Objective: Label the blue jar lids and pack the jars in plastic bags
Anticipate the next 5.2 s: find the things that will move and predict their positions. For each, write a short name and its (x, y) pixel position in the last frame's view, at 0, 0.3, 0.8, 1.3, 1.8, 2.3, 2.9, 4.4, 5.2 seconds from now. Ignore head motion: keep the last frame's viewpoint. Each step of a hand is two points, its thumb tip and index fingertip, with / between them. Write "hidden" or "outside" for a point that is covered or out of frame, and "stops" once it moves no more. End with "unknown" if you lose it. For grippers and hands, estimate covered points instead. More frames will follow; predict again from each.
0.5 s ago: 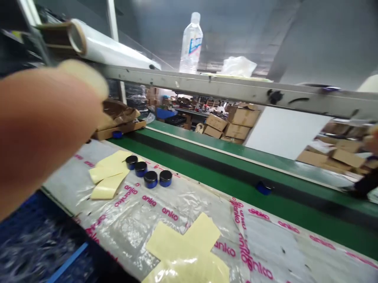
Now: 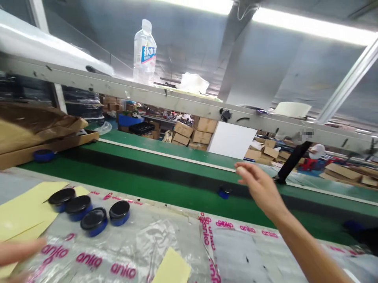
blue jar with black lid: (224, 192) (219, 188) (161, 217) (160, 226) (159, 235) (165, 230) stops
blue jar with black lid: (120, 212) (120, 212) (120, 212) (114, 219) (143, 236) stops
blue jar with black lid: (94, 222) (94, 222) (94, 222) (91, 231) (124, 245) (120, 236) stops
blue jar with black lid: (79, 208) (79, 208) (79, 208) (79, 208) (79, 208) (79, 208) (79, 208) (74, 214) (145, 209)
blue jar with black lid: (62, 200) (62, 200) (62, 200) (62, 200) (62, 200) (62, 200) (62, 200) (59, 206) (110, 212)
right hand: (241, 172)/(235, 166) (216, 190)/(219, 182) (160, 225)/(156, 204) (116, 232)/(117, 208) (155, 253)/(148, 217) (172, 243)/(162, 214) (179, 242)/(165, 218) (71, 227)/(80, 196) (141, 220)/(141, 200)

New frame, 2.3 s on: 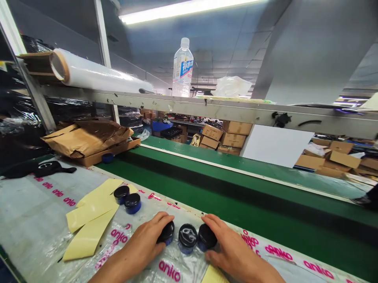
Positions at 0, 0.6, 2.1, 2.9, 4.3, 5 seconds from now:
blue jar with black lid: (132, 203) (132, 203) (133, 205) (185, 211) (190, 216) (190, 216)
blue jar with black lid: (122, 194) (122, 194) (123, 197) (158, 209) (162, 213) (162, 213)
left hand: (158, 248)/(177, 220) (165, 250)/(182, 224) (115, 205)/(132, 189) (154, 217)/(166, 200) outside outside
right hand: (216, 253)/(202, 220) (224, 254)/(206, 225) (133, 216)/(136, 191) (183, 222)/(181, 201) outside outside/(218, 282)

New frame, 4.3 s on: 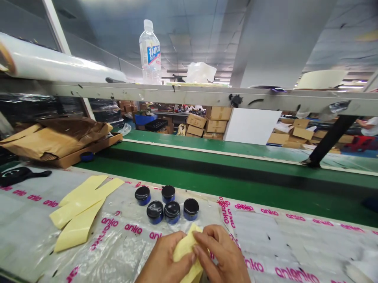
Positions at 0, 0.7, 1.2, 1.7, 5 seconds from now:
left hand: (198, 253)/(194, 257) (196, 247)/(193, 236) (195, 239)/(188, 235) (192, 243)/(182, 248) unknown
right hand: (200, 249)/(192, 238) (197, 251)/(193, 235) (202, 238)/(200, 223) unknown

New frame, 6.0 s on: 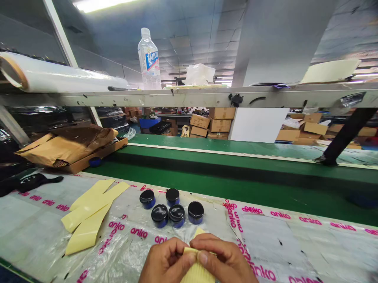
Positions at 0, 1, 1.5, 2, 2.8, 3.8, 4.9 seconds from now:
yellow label backing sheet: (196, 269) (187, 264) (188, 263) (192, 271) (188, 277) (175, 272) (164, 266)
left hand: (198, 252)/(191, 262) (186, 235)/(182, 257) (186, 233)/(182, 257) (192, 242)/(190, 268) (190, 246)/(181, 271) (182, 237)/(175, 261) (176, 230)/(176, 246)
right hand: (197, 255)/(190, 251) (200, 256)/(189, 240) unknown

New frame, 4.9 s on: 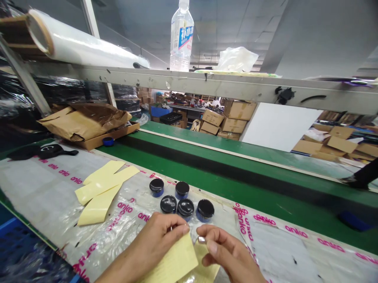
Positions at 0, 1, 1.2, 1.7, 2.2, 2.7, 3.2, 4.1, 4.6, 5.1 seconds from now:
yellow label backing sheet: (176, 260) (174, 262) (161, 262) (143, 245) stops
small clear sticker label: (201, 239) (209, 226) (211, 216) (201, 230) (198, 240) (209, 221) (203, 211) (200, 225) (197, 224) (196, 222)
left hand: (188, 225)/(187, 241) (187, 225)/(187, 237) (187, 235)/(185, 240) (193, 257)/(200, 244) (196, 260)/(202, 263) (192, 232)/(196, 233) (202, 224)/(199, 206) (198, 234)/(199, 232) (196, 229)/(196, 239) (194, 219)/(190, 230)
right hand: (208, 240)/(208, 248) (207, 244)/(213, 224) (211, 238)/(213, 217) (202, 229)/(207, 204) (198, 236)/(200, 207) (213, 223)/(211, 202) (217, 219)/(204, 217) (205, 227)/(204, 233) (202, 222)/(201, 234) (197, 229)/(196, 227)

